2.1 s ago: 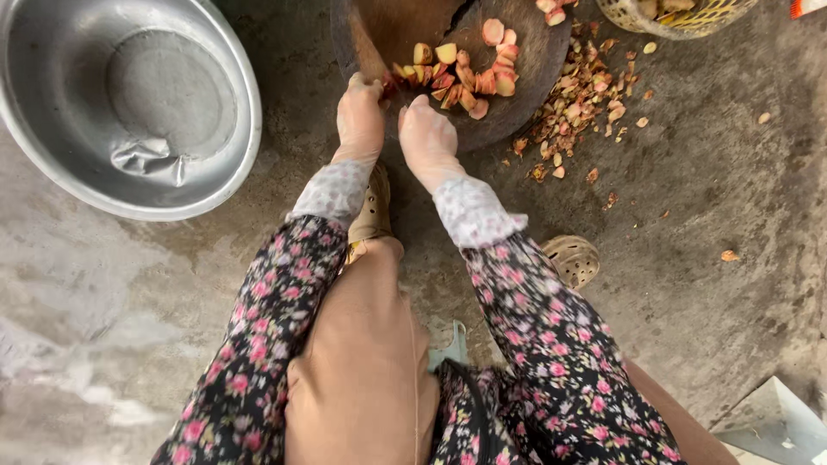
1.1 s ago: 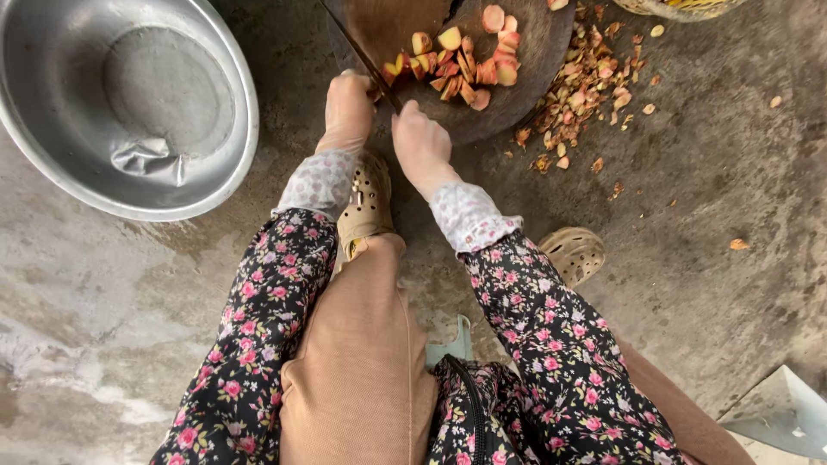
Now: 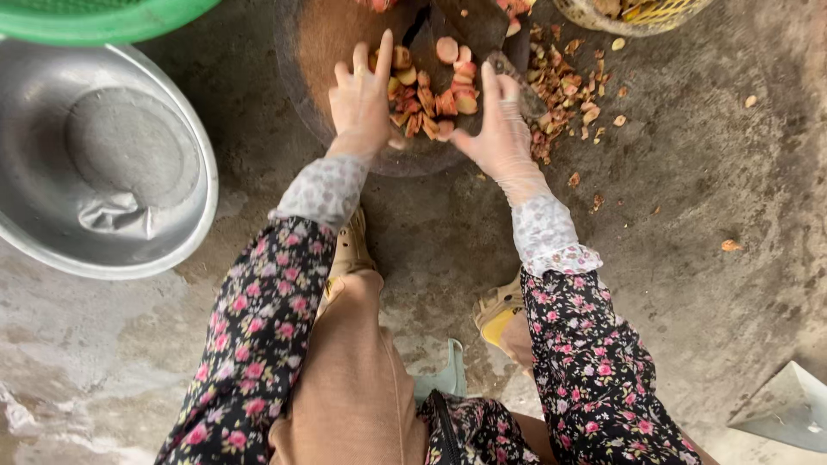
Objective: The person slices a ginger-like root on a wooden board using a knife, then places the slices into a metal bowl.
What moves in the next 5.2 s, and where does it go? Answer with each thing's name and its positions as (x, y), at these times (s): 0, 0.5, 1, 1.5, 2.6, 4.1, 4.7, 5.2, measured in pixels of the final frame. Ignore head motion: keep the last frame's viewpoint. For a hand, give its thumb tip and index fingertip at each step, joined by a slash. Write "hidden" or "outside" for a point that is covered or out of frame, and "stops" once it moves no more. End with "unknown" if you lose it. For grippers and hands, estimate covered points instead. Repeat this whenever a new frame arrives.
large handful of root slices: (429, 96) (427, 108) (354, 111) (160, 168) (108, 144) stops
small handful of root slices: hidden (429, 62) (429, 62) (429, 62) (426, 130) (428, 131) (394, 120) (303, 82)
left hand: (399, 143)/(384, 28) (422, 135)/(423, 65) (374, 133)/(353, 70) (196, 179)/(146, 157) (420, 162)/(422, 96) (435, 139)/(427, 104) (388, 112)/(409, 74) (275, 59)/(303, 61)
right hand: (463, 121)/(495, 57) (427, 139)/(439, 71) (376, 136)/(370, 80) (224, 173)/(211, 124) (441, 154)/(451, 80) (428, 113)/(422, 110) (392, 94)/(387, 95) outside

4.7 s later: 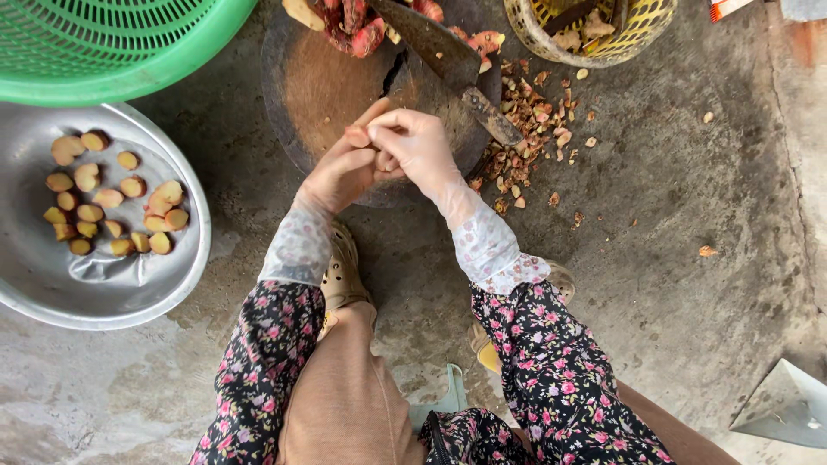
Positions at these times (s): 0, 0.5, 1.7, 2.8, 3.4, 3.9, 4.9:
cleaver with wooden handle: (448, 65) (448, 65) (425, 49) (373, 131) (365, 118) (340, 122) (342, 121)
small handful of root slices: (377, 152) (291, 121) (189, 185) stops
small piece of ginger-like root: hidden hidden (371, 158) (341, 127) (342, 125) (336, 132) (336, 133)
left hand: (371, 146)/(387, 112) (266, 105)/(291, 105) (345, 144)/(357, 115) (341, 141)/(332, 132) (340, 146)/(333, 135) (335, 144)/(335, 137) (335, 140)/(334, 132)
right hand: (374, 130)/(369, 131) outside (439, 108)/(443, 81) (393, 181)/(406, 174) (369, 160)/(388, 163) (365, 171)/(385, 170) (363, 166)/(382, 162)

